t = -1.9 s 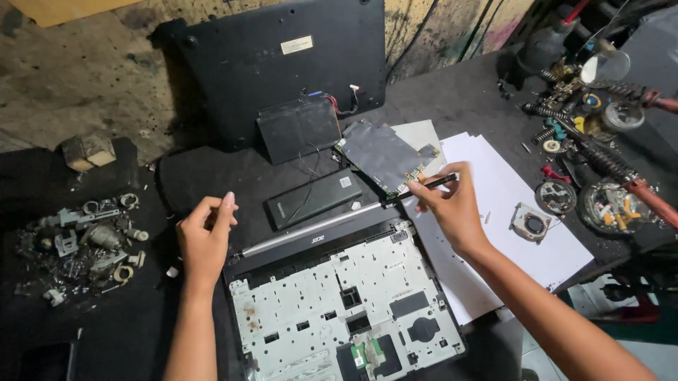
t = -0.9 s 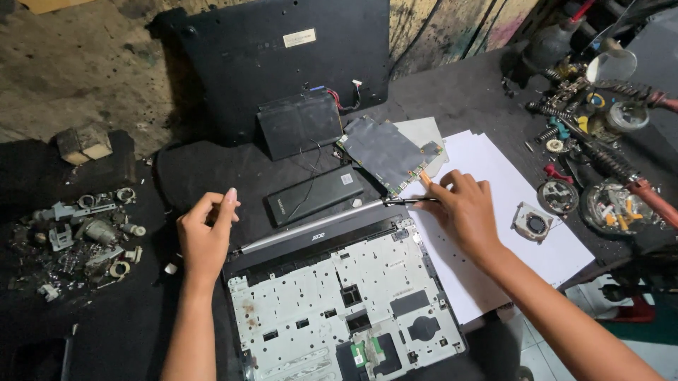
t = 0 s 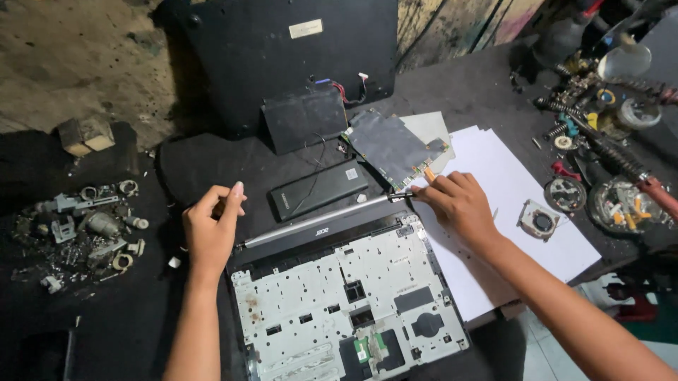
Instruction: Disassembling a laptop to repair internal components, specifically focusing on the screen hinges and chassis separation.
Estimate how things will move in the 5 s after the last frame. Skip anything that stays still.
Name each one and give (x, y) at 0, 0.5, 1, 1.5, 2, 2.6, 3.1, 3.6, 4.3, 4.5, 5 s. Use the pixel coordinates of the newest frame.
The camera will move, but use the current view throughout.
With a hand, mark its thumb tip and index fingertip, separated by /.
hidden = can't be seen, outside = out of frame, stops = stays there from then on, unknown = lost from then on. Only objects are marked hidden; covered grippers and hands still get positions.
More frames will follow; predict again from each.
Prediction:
black tweezers: (409, 194) (421, 183) (421, 152) (278, 177) hidden hidden hidden hidden (217, 258) stops
left hand: (238, 186)/(243, 202) (234, 186)/(240, 201) (235, 186)/(240, 200) (221, 182)/(229, 198) (171, 184)/(197, 186) (127, 193)/(190, 201) (158, 251)/(169, 239) (205, 284)/(200, 253) (202, 271)/(211, 256) stops
right hand: (421, 196)/(420, 198) (439, 182)/(439, 179) (427, 168)/(411, 150) (281, 205)/(280, 132) (220, 241)/(172, 207) (223, 242)/(158, 238) (218, 253)/(194, 249) (274, 235)/(266, 229) (358, 243)/(348, 236) (355, 245)/(346, 239) (315, 282)/(301, 265)

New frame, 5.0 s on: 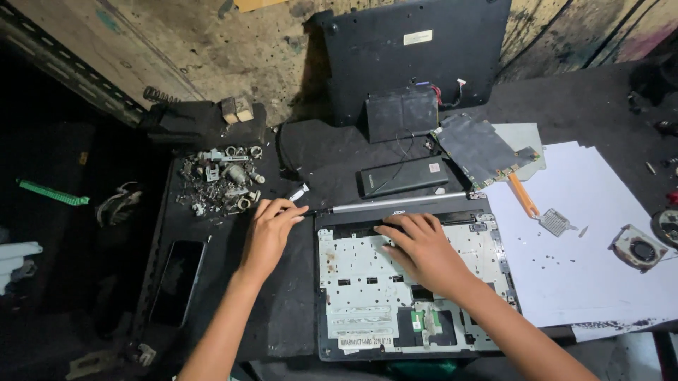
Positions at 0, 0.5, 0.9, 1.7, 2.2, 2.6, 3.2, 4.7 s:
black tweezers: (309, 213) (310, 215) (314, 215) (421, 270) (423, 270) (415, 274) stops
long silver hinge cover: (399, 202) (399, 202) (399, 202) (398, 202) (402, 196) (405, 186) (405, 196) (400, 159)
left hand: (299, 218)/(308, 211) (299, 220)/(307, 214) (306, 225)/(313, 217) (408, 284)/(415, 266) (417, 281)/(420, 265) (413, 237)/(411, 226) (385, 212)/(382, 197) (358, 184)/(361, 184)
right hand: (386, 249)/(376, 232) (388, 247)/(377, 231) (389, 244)/(379, 230) (465, 195)/(462, 193) (463, 195)/(466, 195) (462, 200)/(462, 191) (461, 199)/(458, 188) (638, 113)/(591, 117)

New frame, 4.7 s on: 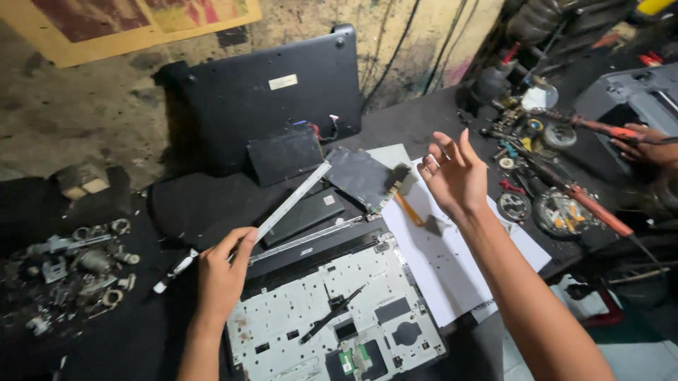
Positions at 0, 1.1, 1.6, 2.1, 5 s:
long silver hinge cover: (289, 203) (487, 228) (383, 237) (269, 277) (285, 310)
orange-handled brush: (406, 206) (406, 206) (406, 206) (406, 206) (422, 174)
left hand: (253, 237)/(257, 235) (451, 258)/(446, 223) (382, 259)/(378, 262) (259, 345)/(266, 341) (263, 363)/(265, 354)
right hand: (465, 130)/(436, 137) (474, 165)/(455, 169) (482, 160)/(465, 176) (476, 169)/(466, 184) (427, 170)/(424, 175)

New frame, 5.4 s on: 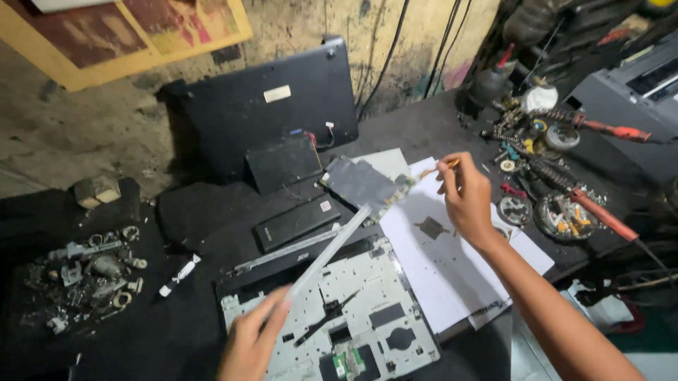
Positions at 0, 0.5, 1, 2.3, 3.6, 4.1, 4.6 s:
long silver hinge cover: (326, 254) (348, 242) (354, 244) (349, 240) (344, 284) (331, 255) (303, 262)
orange-handled brush: (430, 171) (386, 254) (399, 243) (369, 268) (398, 263) (414, 259) (385, 282)
left hand: (286, 301)/(298, 288) (314, 270)/(324, 254) (314, 278)/(326, 257) (308, 274)/(320, 253) (319, 288)/(322, 288) (305, 279)/(299, 234) (299, 274)/(323, 277)
right hand: (442, 164)/(442, 168) (405, 264)/(396, 258) (414, 250)/(410, 250) (382, 292)/(378, 289) (379, 286)/(397, 274) (381, 275)/(395, 280) (413, 261)/(392, 270)

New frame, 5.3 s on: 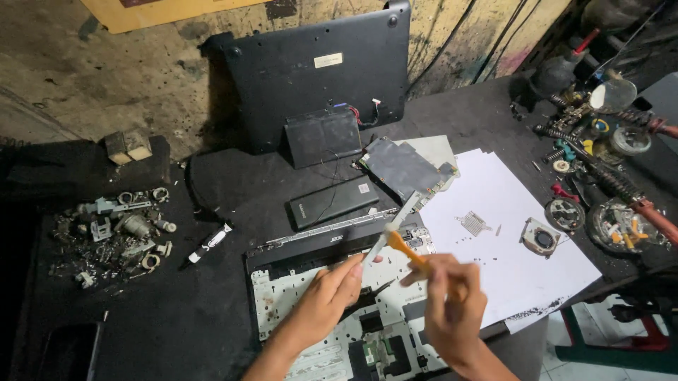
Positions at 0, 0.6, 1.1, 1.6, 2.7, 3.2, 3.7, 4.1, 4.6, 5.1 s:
long silver hinge cover: (381, 243) (386, 245) (393, 236) (380, 242) (330, 228) (320, 224) (316, 228) (378, 240) (386, 260) (374, 247)
orange-handled brush: (417, 259) (477, 216) (398, 278) (447, 236) (375, 275) (362, 277) (351, 317) (408, 282) (516, 229) (455, 239)
left hand: (359, 269)/(377, 261) (361, 271)/(373, 257) (360, 272)/(380, 259) (356, 270)/(369, 254) (326, 247)/(351, 232) (320, 245)/(342, 231) (315, 243)/(334, 231) (361, 273)/(370, 261) (375, 287)/(378, 276) (357, 270)/(381, 255)
right hand: (436, 271)/(435, 275) (495, 220)/(492, 228) (409, 290)/(409, 290) (465, 247)/(455, 262) (380, 271)/(377, 282) (368, 276)/(375, 281) (355, 315)/(363, 319) (416, 287)/(424, 289) (554, 236)/(547, 242) (455, 254)/(451, 233)

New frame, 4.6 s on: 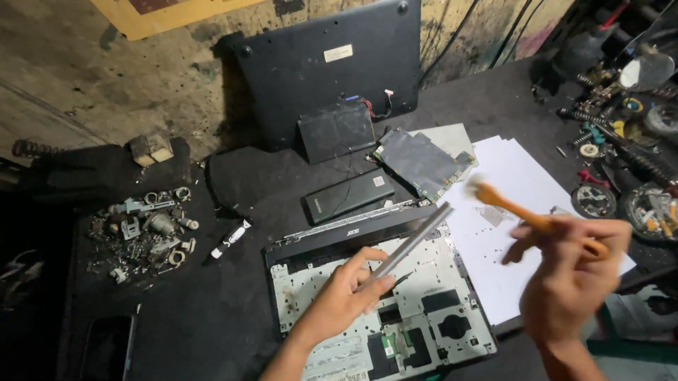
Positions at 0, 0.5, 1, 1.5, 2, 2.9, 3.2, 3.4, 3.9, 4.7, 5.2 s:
long silver hinge cover: (400, 252) (388, 239) (371, 239) (319, 220) (370, 242) (333, 221) (336, 225) (337, 223) (338, 233) (339, 227) (337, 225)
orange-handled brush: (530, 218) (460, 227) (400, 249) (356, 303) (386, 270) (481, 145) (465, 150) (462, 159) stops
left hand: (390, 280)/(393, 269) (372, 262)/(395, 247) (369, 260)/(382, 234) (322, 232)/(338, 216) (369, 259)/(389, 247) (323, 230)/(352, 228) (325, 229)/(356, 230) (326, 230)/(356, 232) (342, 237)/(349, 234) (277, 213)/(282, 210) (291, 235)/(293, 232)
right hand: (576, 224)/(569, 231) (471, 245)/(466, 224) (410, 257)/(403, 237) (382, 316)/(368, 301) (413, 278)/(394, 271) (491, 154)/(489, 148) (475, 155)/(478, 141) (441, 176)/(438, 160) (366, 278)/(363, 245) (386, 217)/(384, 221) (380, 214)/(378, 216)

